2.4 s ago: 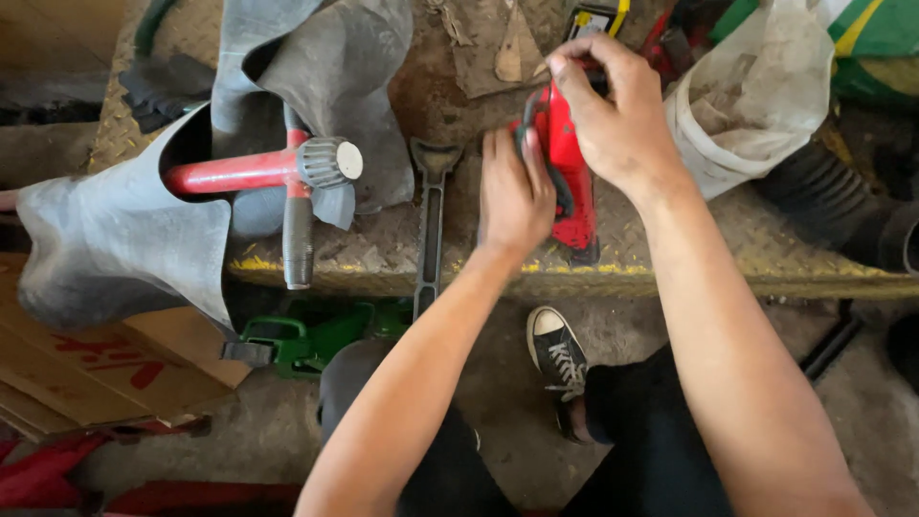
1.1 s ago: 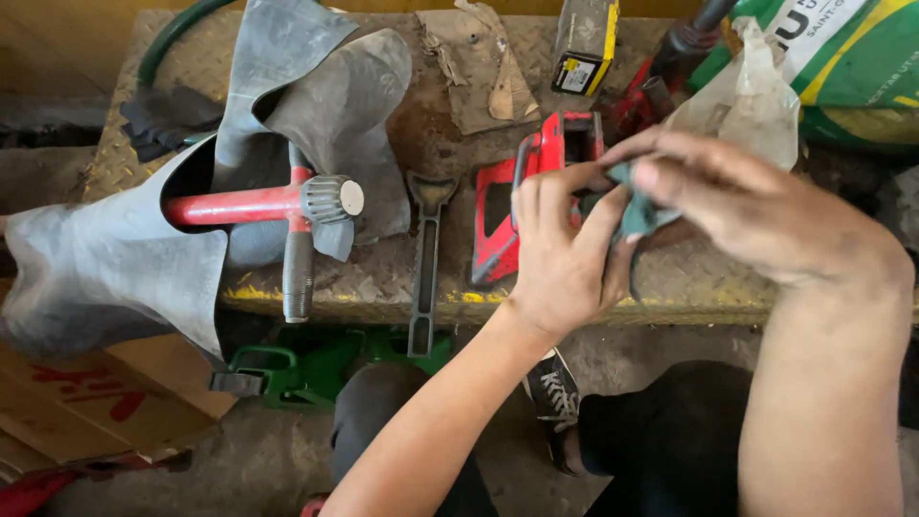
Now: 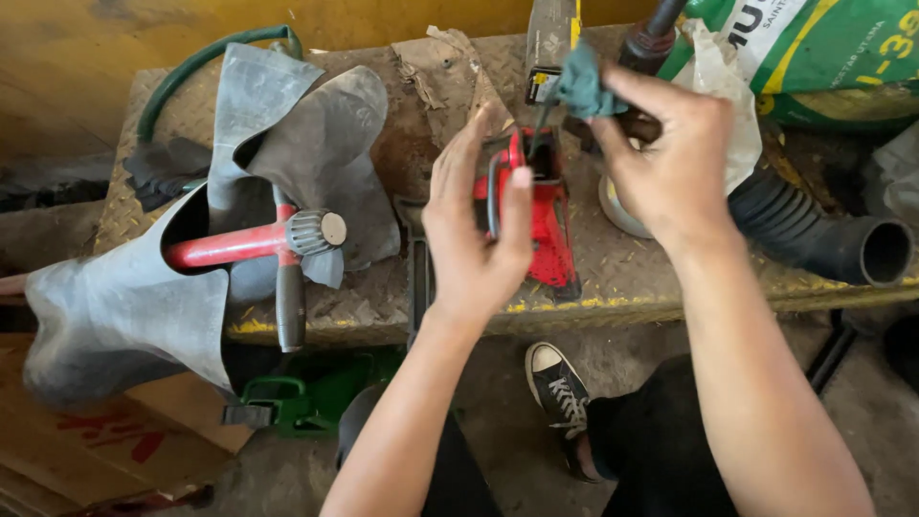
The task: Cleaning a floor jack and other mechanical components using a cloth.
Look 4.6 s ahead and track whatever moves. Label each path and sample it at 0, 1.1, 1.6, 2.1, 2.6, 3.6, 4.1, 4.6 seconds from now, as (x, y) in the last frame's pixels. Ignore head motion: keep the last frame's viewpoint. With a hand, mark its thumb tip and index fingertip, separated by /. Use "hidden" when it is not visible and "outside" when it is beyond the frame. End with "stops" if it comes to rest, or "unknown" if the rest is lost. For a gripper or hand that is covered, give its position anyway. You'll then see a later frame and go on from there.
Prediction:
red jack stand base: (537, 215) (517, 246) (471, 280) (462, 251) (479, 252) (464, 258) (461, 243) (444, 211)
dark green cloth: (584, 86) (627, 91) (482, 201) (467, 182) (479, 195) (434, 206) (473, 187) (456, 163)
left hand: (531, 179)/(488, 109) (491, 237)/(463, 145) (442, 271)/(430, 192) (433, 223)/(434, 192) (455, 220)/(459, 202) (437, 222)/(429, 185) (408, 230)/(407, 199) (392, 226)/(375, 194)
right hand: (584, 118)/(585, 75) (633, 100)/(640, 67) (496, 215)/(481, 191) (472, 204)/(456, 170) (477, 208)/(469, 171) (454, 239)/(425, 212) (480, 256)/(457, 224) (462, 246)/(435, 206)

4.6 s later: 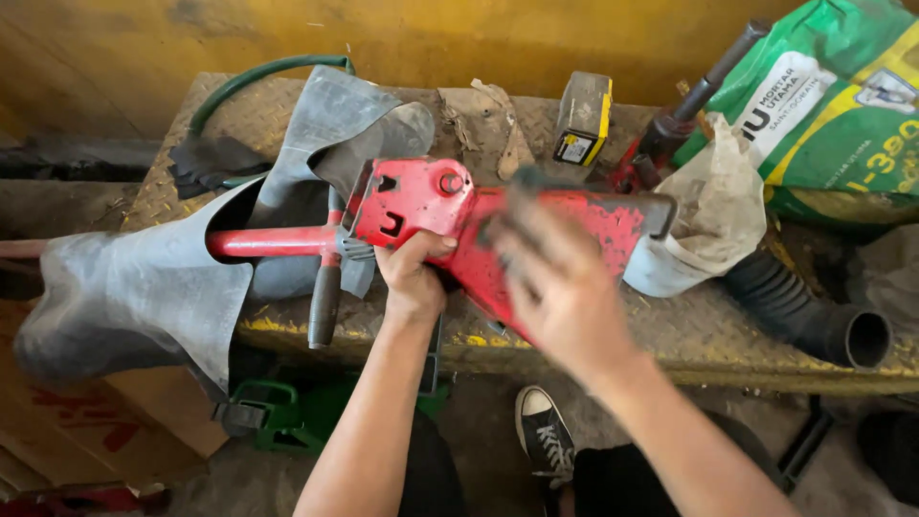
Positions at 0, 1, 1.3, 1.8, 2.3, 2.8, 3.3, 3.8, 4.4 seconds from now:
red jack stand base: (485, 237) (501, 258) (495, 248) (511, 225) (505, 238) (502, 232) (524, 266) stops
dark green cloth: (520, 194) (510, 227) (515, 243) (591, 304) (607, 310) (627, 306) (553, 225) (655, 251) (664, 284)
left hand: (437, 242)/(427, 211) (476, 242)/(469, 225) (479, 238)/(462, 214) (457, 240)/(452, 235) (458, 245)/(461, 249) (442, 239)/(437, 231) (490, 263)/(487, 257) (449, 276)/(447, 232) (317, 205)/(417, 168)
right hand: (509, 266)/(496, 226) (527, 265)/(509, 239) (512, 279)/(506, 259) (583, 337)/(580, 307) (608, 340)/(597, 311) (638, 343)/(623, 317) (553, 252)/(553, 228) (665, 257)/(635, 240) (667, 294)/(663, 273)

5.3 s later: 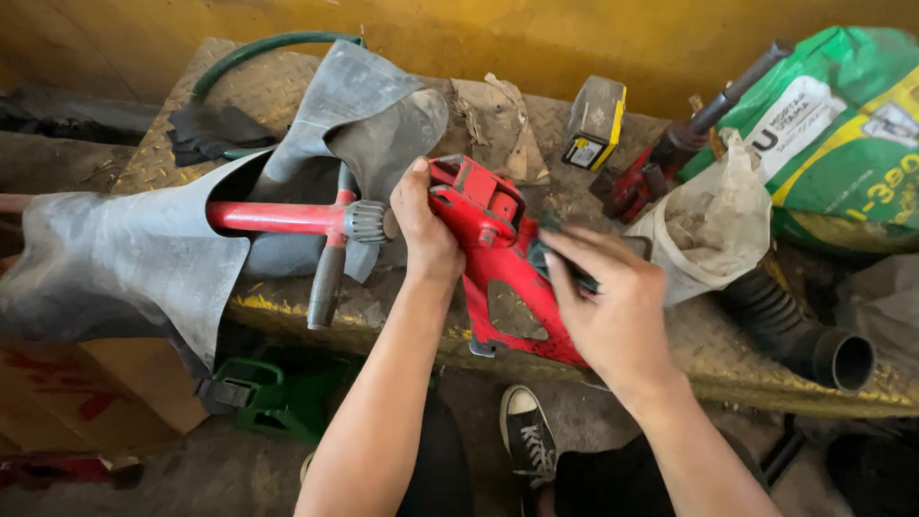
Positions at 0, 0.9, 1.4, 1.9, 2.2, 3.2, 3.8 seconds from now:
dark green cloth: (553, 251) (528, 264) (549, 262) (542, 263) (512, 276) (593, 267) (570, 259)
left hand: (414, 164)/(435, 177) (422, 153)/(460, 165) (433, 154)/(470, 165) (433, 156)/(472, 167) (428, 157)/(465, 168) (420, 155)/(456, 167) (427, 153)/(462, 164)
right hand: (549, 259)/(549, 229) (525, 279)/(522, 259) (537, 268)/(540, 252) (558, 293)/(542, 245) (534, 294)/(522, 272) (617, 291)/(603, 264) (583, 262)/(580, 239)

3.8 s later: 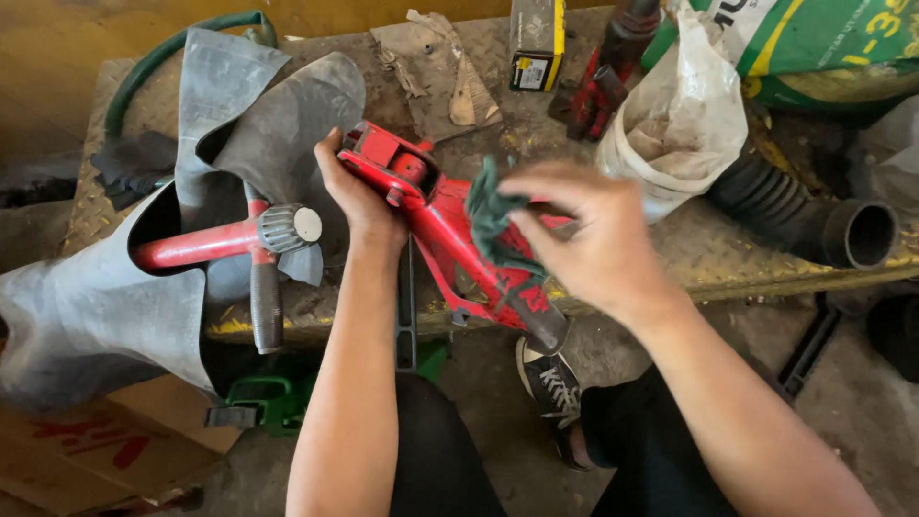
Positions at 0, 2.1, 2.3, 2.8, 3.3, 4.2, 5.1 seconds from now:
red jack stand base: (448, 223) (499, 222) (489, 221) (474, 216) (483, 218) (474, 219) (501, 245)
dark green cloth: (495, 218) (543, 324) (499, 228) (517, 209) (535, 190) (429, 156) (471, 151)
left hand: (327, 133)/(373, 133) (352, 143)/(385, 133) (362, 129)/(392, 118) (342, 126)/(375, 118) (357, 125)/(394, 115) (352, 129)/(387, 118) (415, 139)/(440, 143)
right hand: (513, 216)/(499, 192) (579, 336)/(554, 317) (535, 243)/(513, 223) (532, 243)/(525, 205) (545, 202)/(526, 171) (439, 172)/(430, 139) (476, 162)/(470, 140)

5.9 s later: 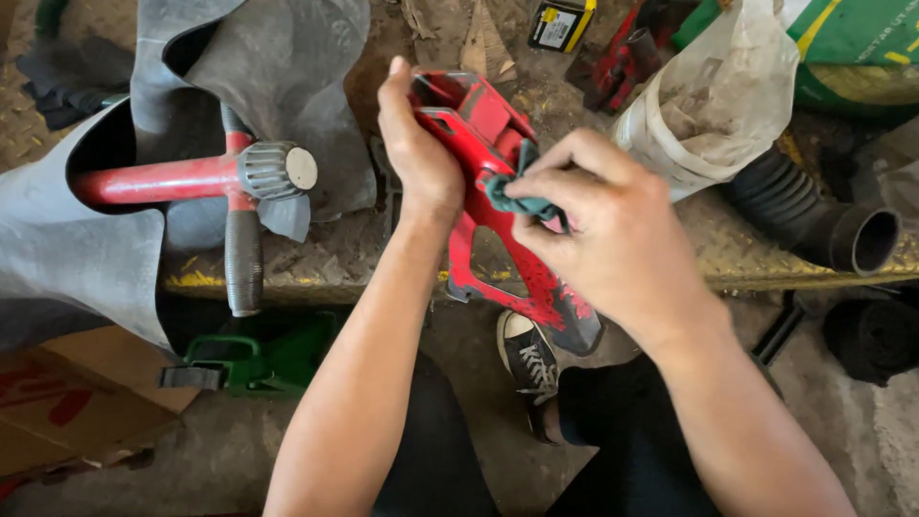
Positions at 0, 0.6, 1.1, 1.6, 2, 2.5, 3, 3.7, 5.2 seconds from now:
red jack stand base: (505, 208) (494, 194) (512, 203) (512, 206) (502, 201) (490, 196) (482, 184) (481, 193) (483, 198)
dark green cloth: (523, 195) (465, 186) (550, 161) (542, 169) (531, 149) (522, 183) (502, 196) (510, 190) (523, 209)
left hand: (401, 84)/(422, 70) (421, 93)/(406, 62) (379, 77)/(407, 57) (400, 86)/(402, 58) (374, 75)/(411, 63) (354, 74)/(384, 59) (355, 71)/(389, 66) (356, 69)/(389, 58) (342, 75)/(387, 66)
right hand: (516, 227)/(508, 191) (477, 229)/(469, 200) (557, 172)/(544, 138) (546, 180)/(535, 147) (545, 227)/(534, 160) (529, 221)/(525, 186) (504, 189)/(536, 176) (511, 187)/(533, 172) (494, 217)/(518, 191)

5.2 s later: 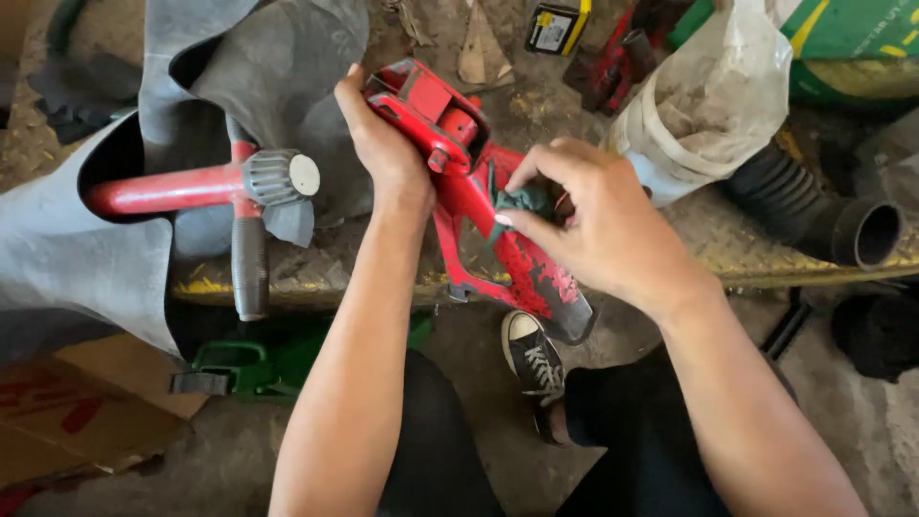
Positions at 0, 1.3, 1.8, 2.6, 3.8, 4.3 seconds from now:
red jack stand base: (485, 194) (490, 198) (477, 185) (482, 186) (503, 186) (504, 183)
dark green cloth: (523, 201) (514, 164) (520, 213) (510, 208) (543, 255) (535, 240)
right hand: (495, 210)/(518, 184) (507, 191)/(506, 159) (512, 234)/(503, 207) (509, 222)/(515, 201) (533, 255)/(548, 232) (520, 236)/(534, 215)

